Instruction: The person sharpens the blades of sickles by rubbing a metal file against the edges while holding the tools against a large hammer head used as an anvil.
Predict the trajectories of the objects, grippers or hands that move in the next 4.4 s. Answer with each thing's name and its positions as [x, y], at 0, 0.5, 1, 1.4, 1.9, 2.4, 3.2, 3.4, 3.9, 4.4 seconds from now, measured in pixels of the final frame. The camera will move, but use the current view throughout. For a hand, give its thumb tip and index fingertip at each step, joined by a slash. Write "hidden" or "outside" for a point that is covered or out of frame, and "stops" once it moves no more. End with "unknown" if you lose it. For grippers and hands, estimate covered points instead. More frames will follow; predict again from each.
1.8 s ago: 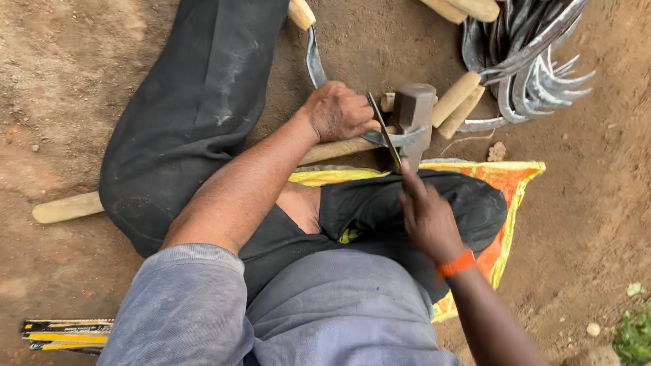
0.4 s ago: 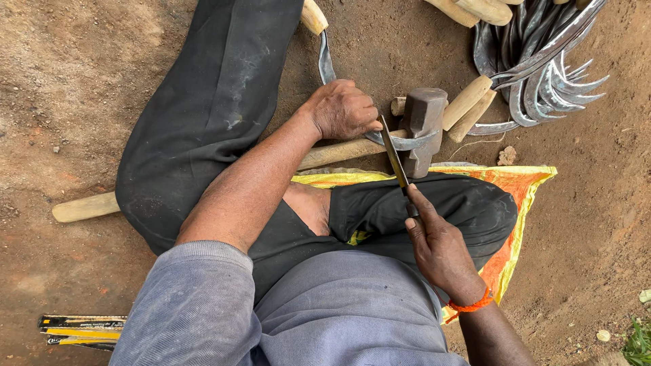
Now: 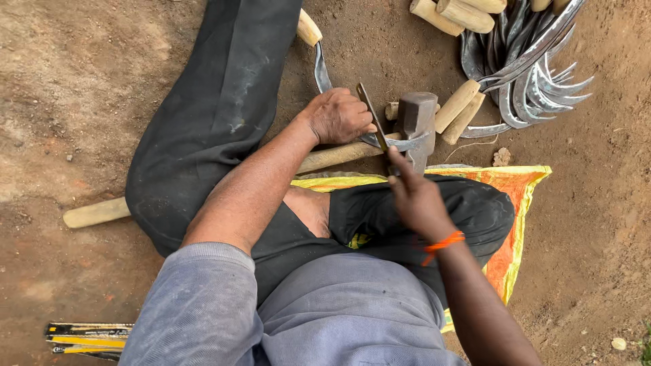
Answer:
flat metal file with black handle: [377, 128] [400, 161] [400, 165] [396, 165] [384, 146] [370, 107] [372, 116] [390, 160] [394, 163] [377, 128]
right hand: [396, 182]/[401, 148] [420, 208]/[421, 174] [410, 207]/[410, 173] [405, 206]/[406, 174] [397, 201]/[399, 169] [391, 181]/[394, 149] [392, 186]/[395, 155] [400, 207]/[402, 172] [398, 205]/[401, 172] [396, 195]/[397, 162]

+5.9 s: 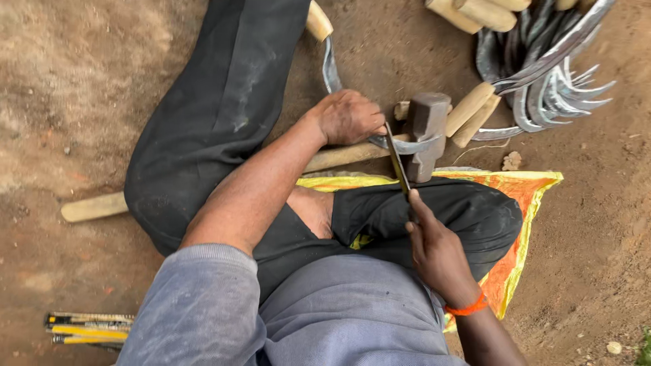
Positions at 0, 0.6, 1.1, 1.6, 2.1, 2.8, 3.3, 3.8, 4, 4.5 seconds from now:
flat metal file with black handle: [399, 168] [379, 115] [403, 170] [387, 132] [413, 168] [401, 141] [394, 130] [398, 151] [400, 150] [392, 125]
right hand: [403, 209]/[407, 175] [396, 183]/[401, 150] [413, 223]/[417, 188] [405, 185]/[408, 154] [432, 222]/[434, 187] [414, 196]/[418, 165] [410, 193]/[413, 161] [411, 200]/[416, 165] [412, 203]/[416, 172] [407, 191]/[412, 159]

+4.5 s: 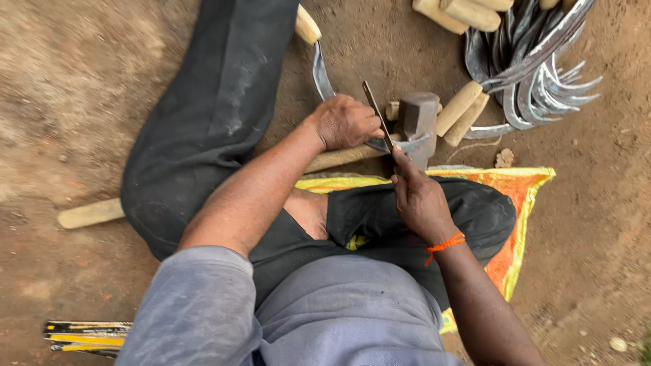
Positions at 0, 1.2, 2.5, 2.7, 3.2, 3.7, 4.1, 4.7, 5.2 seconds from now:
flat metal file with black handle: [382, 125] [424, 144] [384, 131] [405, 161] [389, 137] [383, 125] [383, 126] [403, 160] [383, 129]
right hand: [400, 190]/[403, 158] [435, 204]/[445, 164] [408, 193]/[409, 159] [420, 212]/[418, 176] [410, 195]/[410, 163] [406, 192]/[408, 159] [403, 192]/[406, 160] [412, 207]/[414, 173] [403, 192]/[406, 161]

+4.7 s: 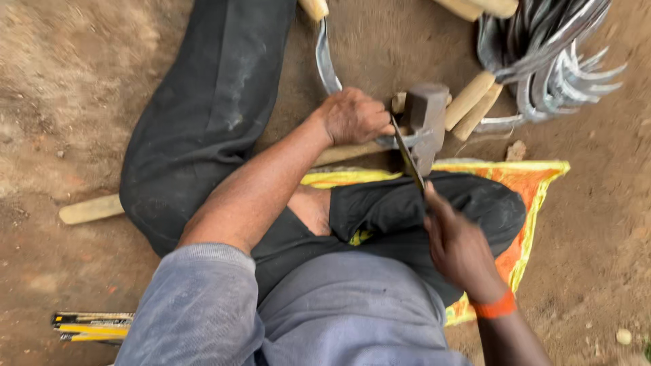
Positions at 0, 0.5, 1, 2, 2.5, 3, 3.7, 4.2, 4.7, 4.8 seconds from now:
flat metal file with black handle: [409, 159] [390, 127] [390, 120] [408, 163] [423, 156] [404, 165] [397, 155] [406, 165] [394, 140] [387, 125]
right hand: [418, 207]/[420, 172] [409, 192]/[412, 160] [408, 188]/[413, 157] [413, 206]/[416, 171] [433, 206]/[439, 170] [418, 215]/[422, 180] [412, 205]/[414, 170] [411, 208]/[413, 172] [405, 195]/[409, 163] [403, 189]/[407, 157]

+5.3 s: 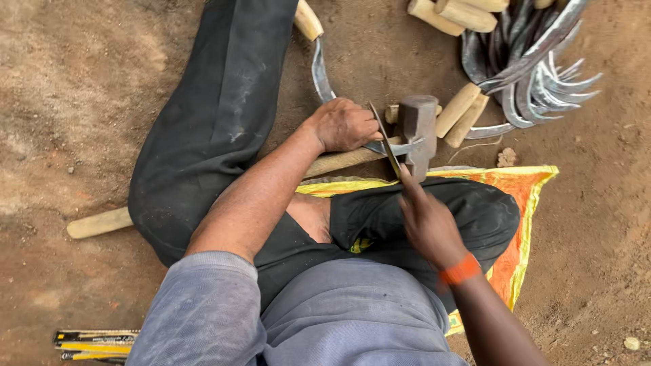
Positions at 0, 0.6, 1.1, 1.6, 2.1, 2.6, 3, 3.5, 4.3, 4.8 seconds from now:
flat metal file with black handle: [390, 151] [389, 144] [401, 172] [383, 133] [424, 153] [409, 157] [394, 142] [413, 165] [411, 168] [397, 147]
right hand: [404, 201]/[407, 166] [402, 193]/[403, 160] [419, 223]/[422, 188] [399, 194]/[403, 163] [432, 212]/[444, 174] [435, 207]/[430, 174] [420, 191]/[416, 157] [426, 206]/[422, 171] [422, 210]/[420, 175] [417, 202]/[416, 170]

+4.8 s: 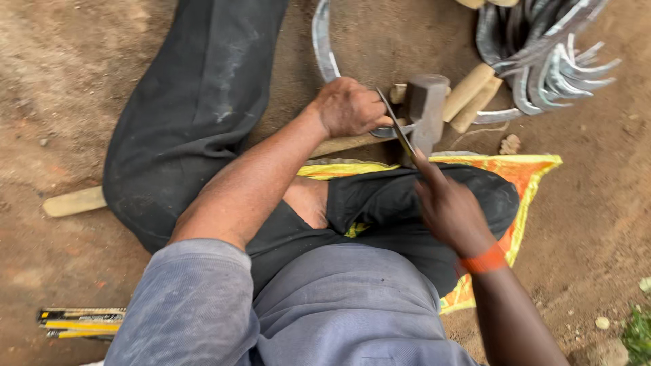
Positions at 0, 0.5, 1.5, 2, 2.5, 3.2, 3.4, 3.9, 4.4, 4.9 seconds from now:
flat metal file with black handle: [401, 134] [388, 111] [409, 155] [399, 135] [387, 116] [395, 138] [394, 135] [406, 154] [394, 139] [386, 112]
right hand: [418, 194]/[419, 160] [413, 179]/[415, 145] [421, 202]/[421, 167] [416, 193]/[418, 161] [410, 182]/[413, 148] [413, 193]/[414, 159] [411, 188]/[414, 152] [415, 198]/[416, 162] [406, 190]/[409, 155] [403, 178]/[407, 143]

